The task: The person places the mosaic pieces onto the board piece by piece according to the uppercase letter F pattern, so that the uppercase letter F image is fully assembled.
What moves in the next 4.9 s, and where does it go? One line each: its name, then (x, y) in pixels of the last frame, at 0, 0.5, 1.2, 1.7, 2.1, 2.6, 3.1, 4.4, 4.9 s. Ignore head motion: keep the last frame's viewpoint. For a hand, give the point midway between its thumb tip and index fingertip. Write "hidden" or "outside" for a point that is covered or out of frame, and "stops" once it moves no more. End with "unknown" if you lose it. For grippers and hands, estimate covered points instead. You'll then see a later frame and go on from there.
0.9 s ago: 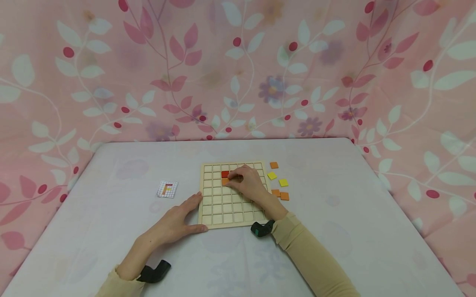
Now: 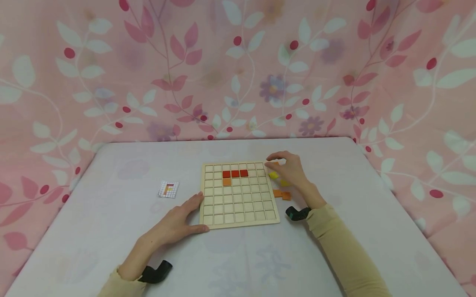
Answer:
orange square tile: (276, 165) (276, 165) (275, 165) (275, 165) (275, 165) (275, 163) (264, 168) (233, 180) (229, 187)
right hand: (265, 162) (278, 161) (276, 165) (277, 166) (277, 166) (276, 164) (265, 169) (234, 180) (228, 188)

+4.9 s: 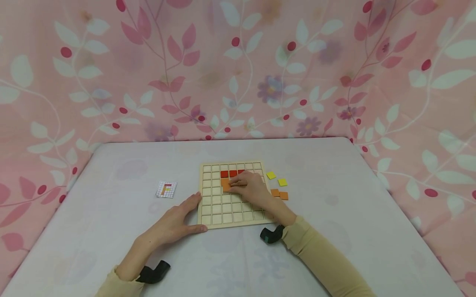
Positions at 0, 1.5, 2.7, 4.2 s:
right hand: (227, 188) (226, 190) (262, 180) (283, 191)

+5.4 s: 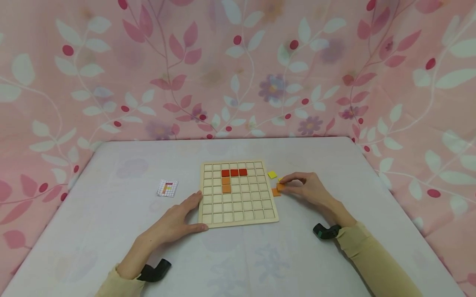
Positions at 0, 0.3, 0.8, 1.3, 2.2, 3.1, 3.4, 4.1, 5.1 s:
orange square tile: (281, 187) (270, 185) (248, 189) (232, 193) (228, 196) stops
right hand: (280, 186) (270, 185) (246, 190) (229, 193) (225, 196) (225, 198) (225, 198) (225, 198) (246, 188)

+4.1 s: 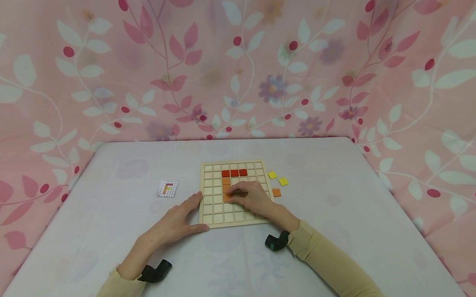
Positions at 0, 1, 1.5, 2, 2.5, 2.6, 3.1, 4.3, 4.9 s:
orange square tile: (277, 192) (277, 192) (277, 192) (277, 192) (276, 192) (276, 192) (276, 192) (271, 187) (248, 192)
right hand: (225, 199) (246, 188) (272, 184) (278, 188) (277, 192) (277, 192) (277, 192) (271, 187) (248, 193)

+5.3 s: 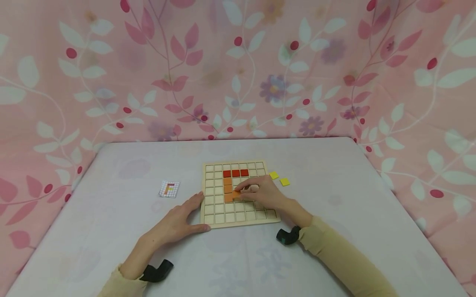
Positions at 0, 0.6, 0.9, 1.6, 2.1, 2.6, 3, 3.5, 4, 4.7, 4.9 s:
orange square tile: (237, 195) (232, 198) (231, 203) (229, 208) stops
right hand: (235, 194) (231, 199) (228, 204) (227, 208) (228, 208) (227, 208) (234, 200) (258, 182) (272, 173) stops

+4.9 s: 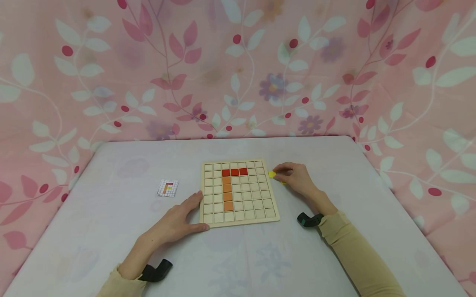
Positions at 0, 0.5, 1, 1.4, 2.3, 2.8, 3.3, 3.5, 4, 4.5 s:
yellow square tile: (272, 174) (272, 174) (273, 174) (269, 174) (240, 186) (237, 187) stops
right hand: (273, 175) (273, 175) (274, 174) (270, 174) (239, 186) stops

